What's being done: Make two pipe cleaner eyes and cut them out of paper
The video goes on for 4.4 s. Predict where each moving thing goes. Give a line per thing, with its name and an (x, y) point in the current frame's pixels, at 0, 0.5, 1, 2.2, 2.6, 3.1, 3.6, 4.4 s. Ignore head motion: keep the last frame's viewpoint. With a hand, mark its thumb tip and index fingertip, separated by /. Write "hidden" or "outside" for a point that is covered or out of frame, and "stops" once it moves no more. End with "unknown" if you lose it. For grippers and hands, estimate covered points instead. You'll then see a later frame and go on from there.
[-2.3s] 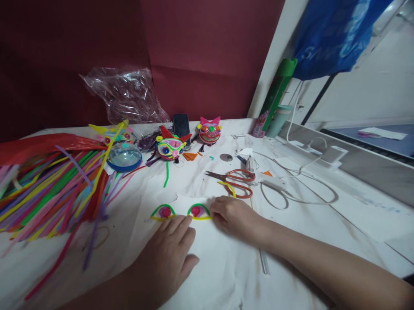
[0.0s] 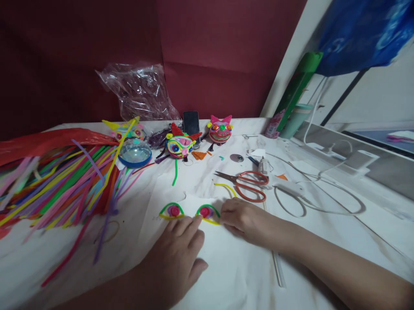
yellow pipe cleaner: (212, 222) (211, 222) (212, 219) (211, 218) (208, 239) (190, 204) (177, 197) (196, 216)
red-handled scissors: (241, 182) (241, 182) (241, 182) (241, 182) (241, 182) (239, 178) (235, 176) (216, 215)
left hand: (205, 261)/(204, 242) (205, 262)/(204, 240) (204, 258)/(204, 240) (201, 249)/(206, 235) (201, 238)/(205, 239) (185, 213)/(182, 228) (176, 204)/(179, 213) (191, 224)/(191, 231)
right hand: (222, 222)/(222, 231) (223, 221)/(221, 229) (223, 216)/(226, 224) (222, 218)/(223, 219) (216, 231)/(219, 237) (245, 179)/(239, 175) (237, 186)/(232, 178) (214, 238)/(212, 219)

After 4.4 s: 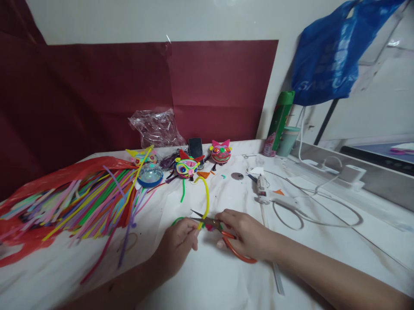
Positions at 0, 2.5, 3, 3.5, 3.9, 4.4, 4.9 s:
yellow pipe cleaner: (202, 223) (204, 236) (216, 245) (205, 239) (208, 239) (207, 241) (212, 233)
red-handled scissors: (220, 226) (239, 191) stops
right hand: (217, 243)/(215, 228) (214, 236)/(218, 235) (225, 248)/(226, 246) (222, 222)/(221, 232) (221, 235)/(223, 242) (219, 243)/(217, 251) (221, 235)/(221, 244)

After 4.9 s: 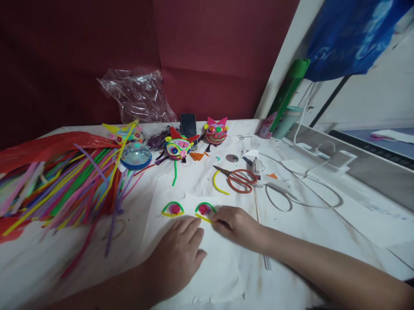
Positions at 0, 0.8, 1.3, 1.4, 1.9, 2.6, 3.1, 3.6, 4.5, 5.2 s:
yellow pipe cleaner: (204, 218) (207, 217) (214, 185) (215, 191) stops
white hot glue gun: (257, 167) (257, 167) (257, 167) (257, 167) (261, 165) (230, 210) (224, 223) (223, 222) (237, 215) (233, 222)
right hand: (214, 221)/(213, 229) (213, 219)/(212, 227) (229, 187)/(224, 188) (241, 178)/(235, 178) (276, 179)/(272, 177) (230, 224)/(225, 225) (228, 235)/(216, 229) (227, 233)/(221, 236) (238, 228)/(228, 233) (237, 233)/(229, 235)

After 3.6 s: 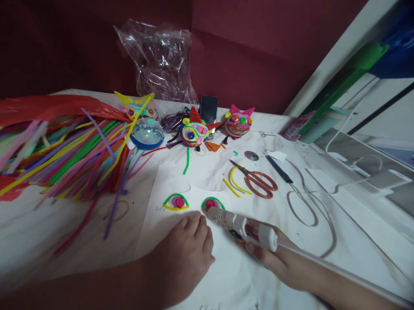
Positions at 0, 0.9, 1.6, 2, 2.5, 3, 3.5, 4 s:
white hot glue gun: (242, 226) (258, 221) (257, 231) stops
right hand: (247, 241)/(238, 243) (260, 237)/(243, 238) (263, 246)/(246, 243) (262, 246)/(249, 245) (262, 246)/(253, 249) (262, 248)/(254, 249) (263, 248)/(255, 251) (264, 248)/(254, 247)

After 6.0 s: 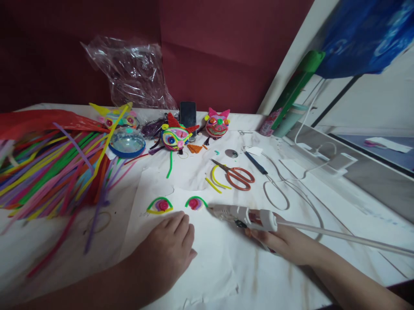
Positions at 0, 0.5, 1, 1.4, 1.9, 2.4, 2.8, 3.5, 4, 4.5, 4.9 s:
yellow pipe cleaner: (213, 186) (213, 186) (213, 186) (213, 186) (210, 185) (190, 227) (199, 243) (191, 212) stops
white hot glue gun: (245, 217) (246, 216) (272, 164) (258, 156) (252, 158) stops
left hand: (194, 247)/(193, 229) (195, 247)/(193, 228) (193, 243)/(193, 229) (192, 238)/(191, 227) (192, 243)/(190, 228) (185, 225)/(191, 223) (190, 238)/(181, 251) (193, 251)/(187, 230) (197, 255)/(188, 231) stops
right hand: (251, 230)/(248, 237) (253, 229)/(250, 237) (270, 174)/(266, 177) (267, 167)/(264, 163) (215, 186)/(217, 191) (203, 226)/(201, 231) (212, 231)/(211, 238) (201, 215)/(201, 218) (201, 215)/(198, 219) (200, 215)/(197, 218) (206, 212)/(204, 216)

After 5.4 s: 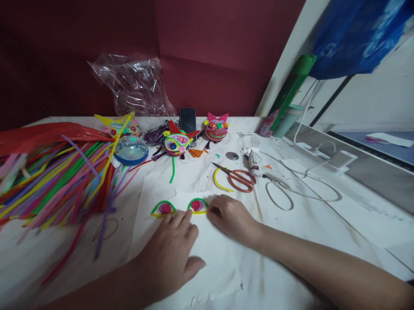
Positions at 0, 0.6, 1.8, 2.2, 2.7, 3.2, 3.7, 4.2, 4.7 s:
left hand: (203, 260)/(195, 236) (203, 261)/(196, 232) (207, 249)/(203, 217) (204, 253)/(201, 224) (204, 247)/(201, 217) (203, 246)/(199, 225) (204, 241)/(204, 216) (204, 241)/(204, 215) (180, 214)/(179, 219)
right hand: (212, 210)/(210, 214) (212, 209)/(211, 214) (214, 216)/(210, 216) (214, 216)/(210, 216) (213, 217)/(211, 217) (212, 216)/(211, 218) (217, 212)/(211, 215) (217, 209)/(209, 212) (222, 198)/(227, 208)

